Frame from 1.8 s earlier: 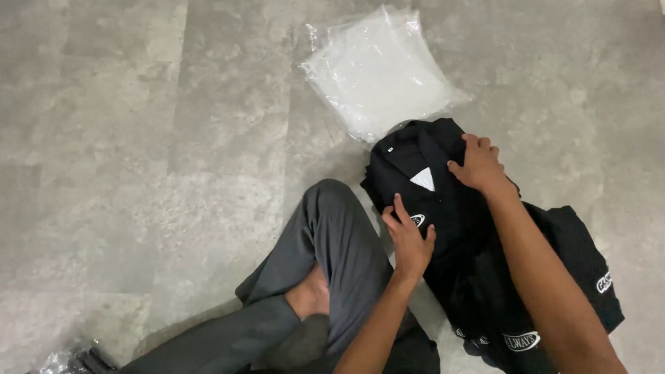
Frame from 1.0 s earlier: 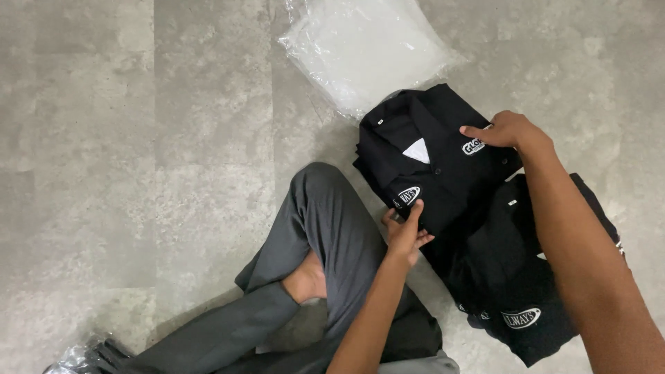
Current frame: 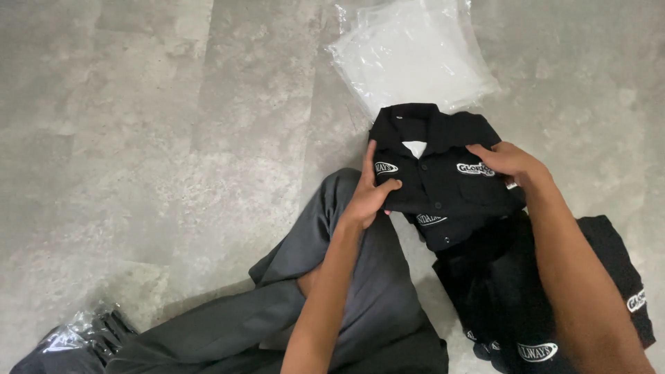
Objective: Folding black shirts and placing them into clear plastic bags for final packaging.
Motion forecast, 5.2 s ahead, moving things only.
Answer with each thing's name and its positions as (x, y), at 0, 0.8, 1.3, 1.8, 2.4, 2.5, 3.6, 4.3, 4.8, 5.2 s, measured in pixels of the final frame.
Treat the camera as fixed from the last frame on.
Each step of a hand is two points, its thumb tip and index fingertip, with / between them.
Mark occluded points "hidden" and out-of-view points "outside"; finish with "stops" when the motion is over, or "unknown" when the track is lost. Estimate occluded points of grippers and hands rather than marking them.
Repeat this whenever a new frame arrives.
folded black shirt with white logos: (436, 166) (205, 192) (206, 199) (205, 211) (205, 211) (205, 211) (205, 211) (205, 211) (218, 202) (232, 202)
clear plastic bag: hidden hidden hidden (407, 58) (386, 82) (383, 76) (369, 92) (209, 191) (150, 220) (145, 227)
left hand: (396, 188)/(370, 143) (209, 229)/(176, 191) (226, 241)/(205, 227) (315, 171)/(316, 162) (341, 113)/(350, 123) (340, 115)/(342, 122) (298, 133)/(298, 130) (166, 220)/(156, 208) (186, 215)/(166, 211) (192, 224)/(178, 220)
right hand: (471, 149)/(485, 170) (279, 155)/(277, 140) (270, 176)/(272, 156) (372, 116)/(375, 96) (349, 138)/(354, 109) (346, 134)/(346, 106) (444, 91)/(443, 86) (270, 155)/(281, 129) (250, 174)/(267, 152) (255, 175)/(275, 161)

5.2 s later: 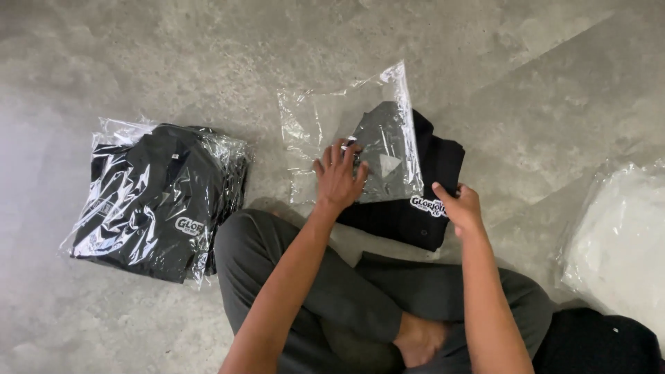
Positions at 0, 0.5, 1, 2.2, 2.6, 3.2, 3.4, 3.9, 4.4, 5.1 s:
folded black shirt with white logos: (400, 182) (446, 178) stops
clear plastic bag: (350, 137) (326, 127) (321, 128) (326, 127) (319, 129) (319, 130) (322, 131) (324, 130) (318, 129) (322, 133)
left hand: (365, 166)/(357, 150) (339, 161)/(333, 142) (341, 157)/(337, 134) (345, 158)/(340, 128) (353, 144)/(353, 120) (352, 143)/(353, 120) (353, 143)/(354, 120) (352, 144)/(353, 119) (351, 145)/(353, 121) (347, 147)/(353, 115)
right hand: (434, 184)/(448, 187) (460, 181)/(469, 166) (370, 190)/(375, 188) (376, 168)/(381, 169) (376, 168)/(374, 169) (408, 175)/(402, 174) (423, 162)/(415, 164) (391, 170)/(398, 160) (402, 166)/(407, 158) (372, 123)/(375, 125)

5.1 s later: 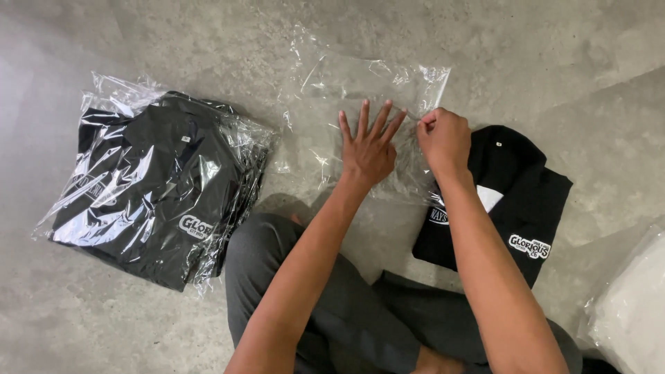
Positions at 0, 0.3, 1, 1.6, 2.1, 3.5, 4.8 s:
folded black shirt with white logos: (497, 207) (497, 207) (497, 207) (497, 207) (473, 215) (503, 207) (520, 199)
clear plastic bag: (364, 127) (360, 125) (357, 124) (363, 128) (352, 129) (356, 114) (354, 124)
left hand: (387, 146)/(402, 111) (396, 120)/(404, 89) (395, 124)/(403, 94) (397, 124)/(405, 93) (383, 141)/(397, 122) (382, 135)/(397, 113) (380, 143)/(394, 119)
right hand: (423, 125)/(425, 127) (419, 128)/(421, 128) (453, 131)/(450, 134) (469, 106)/(476, 96) (510, 188)/(547, 203) (533, 268)/(569, 252) (482, 197)/(534, 181)

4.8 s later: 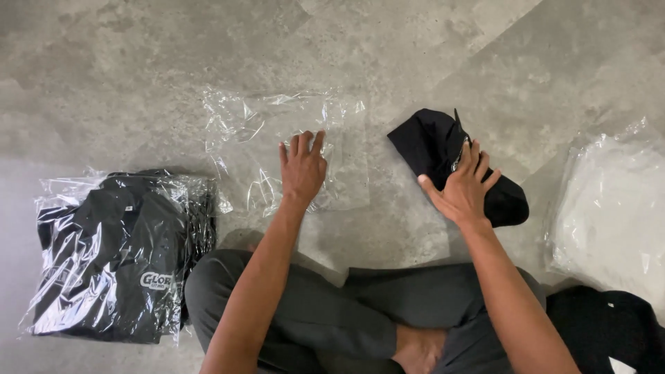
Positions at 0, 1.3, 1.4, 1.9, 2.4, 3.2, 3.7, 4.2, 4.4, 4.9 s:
folded black shirt with white logos: (455, 166) (411, 180) (394, 184) (385, 196) (390, 202) (373, 202) (356, 174) (367, 159) (357, 142) (353, 127)
clear plastic bag: (288, 152) (321, 107) (322, 105) (325, 103) (330, 107) (310, 93) (307, 84) (311, 95) (308, 87) (318, 84)
left hand: (317, 160)/(322, 135) (339, 169)/(343, 156) (343, 174)/(341, 153) (336, 174)/(335, 159) (329, 162)/(325, 160) (324, 131)/(327, 130) (344, 144)/(344, 140) (346, 145)/(346, 143) (347, 145)/(349, 144) (324, 128)/(323, 114)
right hand: (425, 176)/(466, 145) (407, 211)/(412, 183) (394, 209)/(396, 185) (391, 220)/(388, 194) (396, 226)/(395, 195) (379, 212)/(378, 176) (359, 189)/(362, 160) (378, 170)/(378, 152) (369, 166)/(370, 145) (360, 134)/(370, 125)

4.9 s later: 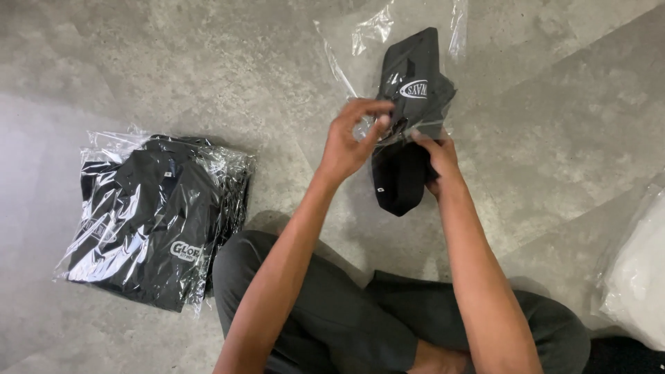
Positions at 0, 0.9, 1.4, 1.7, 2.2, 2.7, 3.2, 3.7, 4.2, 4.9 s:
folded black shirt with white logos: (410, 121) (412, 112) (393, 84) (396, 97) (380, 77) (379, 82) (375, 69) (370, 63) (382, 63) (442, 129)
clear plastic bag: (395, 71) (394, 85) (373, 74) (385, 79) (373, 70) (378, 80) (382, 76) (373, 70) (383, 68) (429, 118)
left hand: (390, 120)/(393, 105) (377, 173)/(382, 153) (389, 184)/(385, 157) (381, 177)/(357, 135) (384, 176)/(364, 139) (370, 175)/(354, 140) (371, 179)/(347, 148) (367, 174)/(340, 150) (361, 173)/(353, 160) (352, 183)/(340, 165)
right hand: (416, 130)/(427, 121) (405, 129)/(450, 89) (404, 103)/(418, 42) (423, 124)/(427, 61) (392, 102)/(413, 35) (429, 81)/(421, 52) (341, 135)/(357, 72) (367, 103)/(362, 69) (474, 115)/(480, 112) (511, 204)/(522, 195)

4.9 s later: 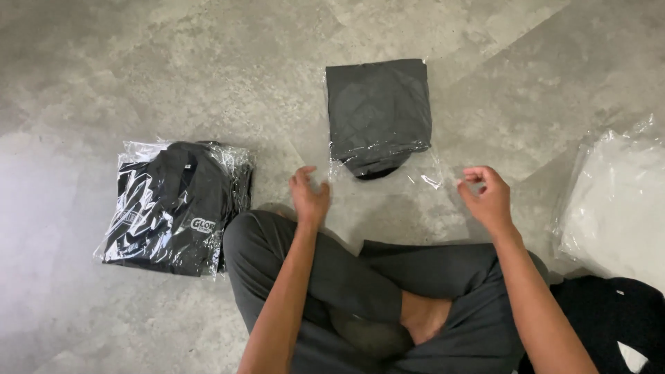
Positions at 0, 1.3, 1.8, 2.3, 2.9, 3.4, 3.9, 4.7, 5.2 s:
clear plastic bag: (379, 123) (379, 135) (377, 137) (377, 136) (380, 129) stops
left hand: (326, 183)/(314, 168) (344, 191)/(346, 196) (317, 216)/(329, 204) (323, 213)/(323, 204) (328, 192)/(321, 194) (337, 187)/(326, 186) (315, 159)/(304, 150) (379, 183)/(379, 142) (379, 183)/(379, 142)
right hand: (458, 183)/(466, 174) (424, 195)/(421, 192) (435, 205)/(426, 200) (432, 207)/(433, 204) (440, 192)/(456, 193) (427, 182)/(437, 187) (447, 154)/(454, 149) (380, 176)/(378, 140) (380, 174)/(378, 139)

